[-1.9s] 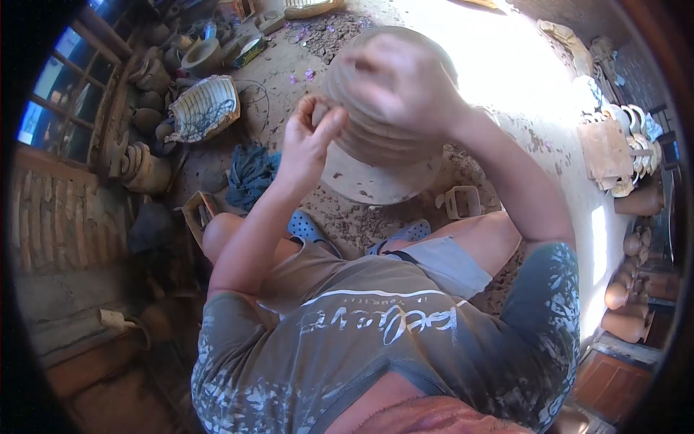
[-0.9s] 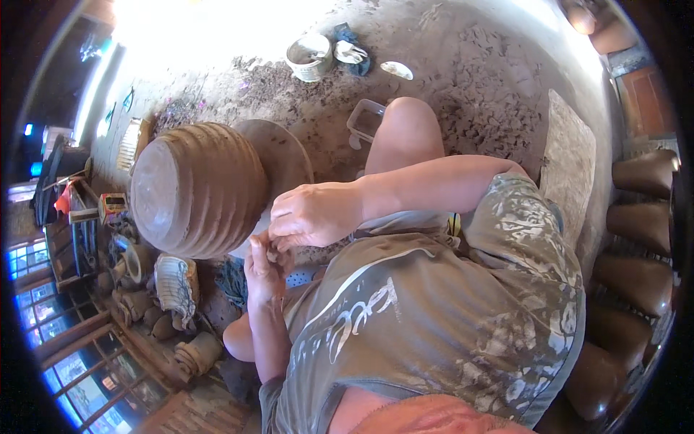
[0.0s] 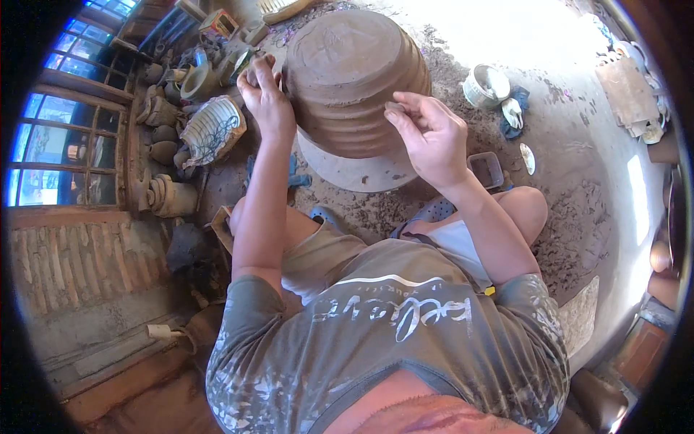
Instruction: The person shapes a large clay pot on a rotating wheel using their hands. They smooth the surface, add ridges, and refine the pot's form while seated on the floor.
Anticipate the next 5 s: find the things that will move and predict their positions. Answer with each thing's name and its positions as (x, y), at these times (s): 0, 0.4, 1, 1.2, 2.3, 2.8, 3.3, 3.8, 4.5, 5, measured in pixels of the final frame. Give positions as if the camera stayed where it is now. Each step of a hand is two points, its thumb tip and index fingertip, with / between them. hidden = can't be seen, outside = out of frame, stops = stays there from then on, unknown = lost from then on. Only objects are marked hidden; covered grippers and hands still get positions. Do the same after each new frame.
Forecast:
round pottery wheel: (358, 168) (358, 168) (375, 155) (377, 158) (410, 156) stops
lump of soft clay: (260, 72) (275, 59) (274, 54) (269, 64) (360, 177) (410, 161) (417, 176) (428, 187) (425, 190) (410, 181)
left hand: (261, 59)/(256, 64) (297, 50)/(274, 51) (293, 51)/(273, 48) (288, 55)/(270, 57) (328, 159)/(360, 170) (402, 150)/(412, 156) (412, 152)/(428, 171) (427, 174)/(421, 196) (424, 171)/(426, 201) (420, 190)/(415, 187)
right hand: (391, 109)/(396, 103) (373, 105)/(396, 108) (430, 57)/(439, 61) (427, 99)/(419, 59) (364, 202)/(374, 152) (409, 191)/(413, 174) (429, 179)/(435, 159) (426, 198)/(428, 177) (426, 204)/(426, 176) (419, 198)/(419, 180)

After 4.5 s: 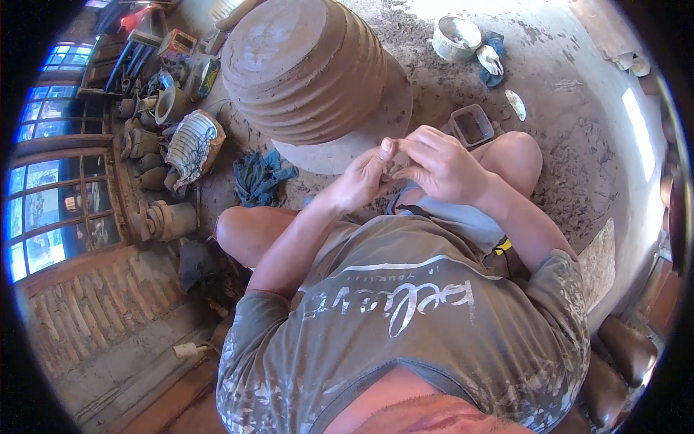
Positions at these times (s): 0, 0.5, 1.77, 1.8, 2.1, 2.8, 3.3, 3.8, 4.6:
large ridged clay pot: (304, 69) (304, 69) (306, 69) (305, 69) (304, 71) (301, 71) (313, 67) (313, 67) (285, 73)
round pottery wheel: (349, 137) (349, 137) (349, 137) (349, 137) (334, 142) (357, 123) stops
lump of soft clay: (397, 161) (379, 155) (213, 78) (213, 77) (209, 71) (219, 99) (230, 111) hidden hidden
left hand: (389, 142)/(404, 172) (391, 162)/(388, 159) (231, 68)/(216, 64) (229, 67)/(216, 61) (224, 68)/(218, 57) (212, 94)/(222, 84) (207, 105)/(224, 86) (352, 173)/(326, 134) (216, 99)/(212, 80)
right hand: (402, 175)/(394, 146) (392, 171)/(387, 152) (342, 91)/(357, 84) (339, 94)/(358, 87) (353, 79)/(378, 71) (355, 124)/(373, 57) (325, 182)/(313, 134) (459, 147)/(463, 135) (539, 196)/(543, 195)

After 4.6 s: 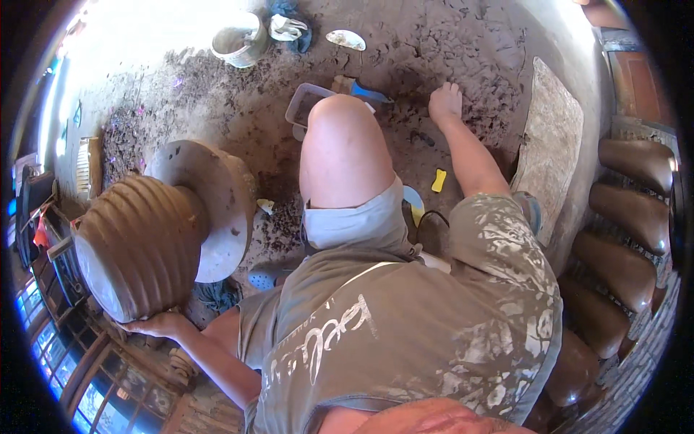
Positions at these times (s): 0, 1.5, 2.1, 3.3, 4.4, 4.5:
lump of soft clay: hidden (482, 48) hidden hidden (264, 292) (252, 309)
right hand: (437, 101)/(442, 96) (480, 57)/(486, 60) (485, 55)/(488, 52) (333, 48)/(343, 34) (286, 314)/(235, 243) (294, 350)/(220, 267)

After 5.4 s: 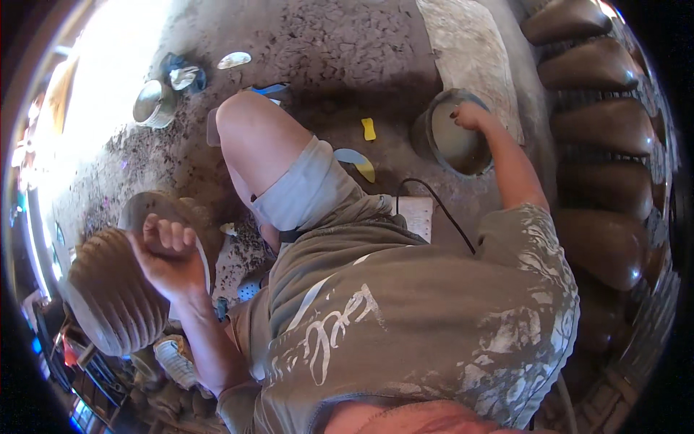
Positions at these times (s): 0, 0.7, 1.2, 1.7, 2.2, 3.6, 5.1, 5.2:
round pottery wheel: (168, 215) (168, 215) (168, 215) (168, 215) (168, 215) (157, 310) (150, 343) (150, 343)
lump of soft clay: (165, 244) (160, 248) (157, 286) (173, 287) (117, 379) (102, 347) (113, 364) (109, 370)
left hand: (139, 226)/(155, 215) (145, 237)/(149, 216) (148, 284)/(153, 267) (172, 289)/(177, 278) (108, 371)/(107, 373) (104, 348)/(98, 344) (119, 368)/(112, 364) (117, 377)/(109, 361)
right hand: (457, 123)/(453, 121) (421, 64)/(425, 61) (168, 268)/(149, 260) (184, 273)/(167, 268) (154, 276)/(142, 267) (122, 230)/(123, 222) (178, 313)/(172, 309) (157, 303)/(153, 295)

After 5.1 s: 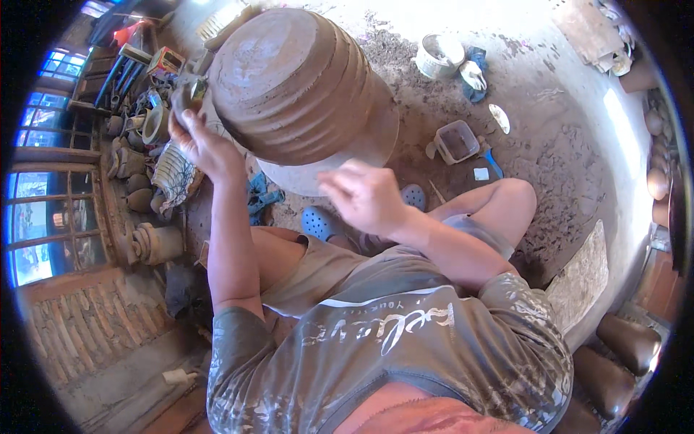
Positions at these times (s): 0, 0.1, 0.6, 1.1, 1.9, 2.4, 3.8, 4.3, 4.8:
round pottery wheel: (342, 152) (342, 152) (342, 152) (342, 152) (342, 152) (330, 162) (375, 139) stops
lump of soft clay: (186, 100) (189, 99) (349, 149) (354, 146) (198, 80) (198, 71) (355, 185) (369, 182) (169, 117)
left hand: (188, 112)/(184, 98) (186, 116)/(201, 95) (358, 144)/(366, 137) (346, 133)/(362, 156) (194, 89)/(203, 76) (190, 82)/(201, 65) (355, 157)/(365, 193) (380, 168)/(380, 186) (182, 106)/(179, 97)
right hand: (326, 188)/(326, 178) (345, 165)/(353, 158) (373, 162)/(373, 135) (375, 148)/(377, 130) (338, 119)/(351, 114) (368, 76)/(382, 71) (364, 196)/(370, 173) (387, 190)/(388, 168) (375, 141)/(373, 130)

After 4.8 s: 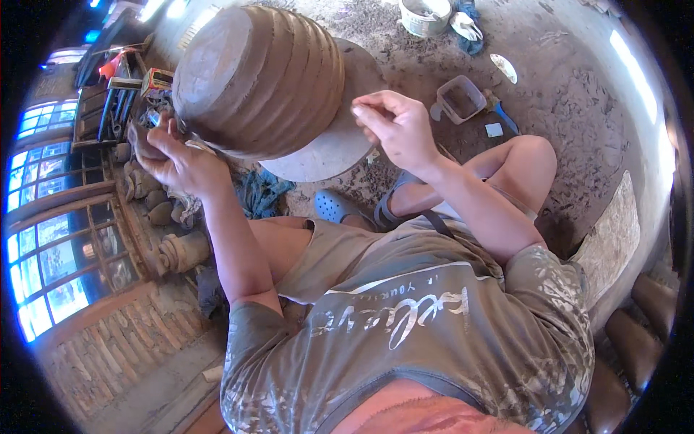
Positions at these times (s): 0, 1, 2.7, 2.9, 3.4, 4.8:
lump of soft clay: (146, 143) (162, 95) (323, 120) (352, 156) (355, 160) (157, 99)
left hand: (153, 132)/(152, 122) (176, 96)/(161, 85) (287, 129)/(305, 129) (352, 141)/(362, 161) (359, 150)/(364, 164) (173, 96)/(158, 83)
right hand: (357, 114)/(354, 103) (316, 131)/(333, 120) (345, 136)/(334, 97) (371, 163)/(362, 141) (376, 162)/(370, 147) (346, 73)/(362, 68)

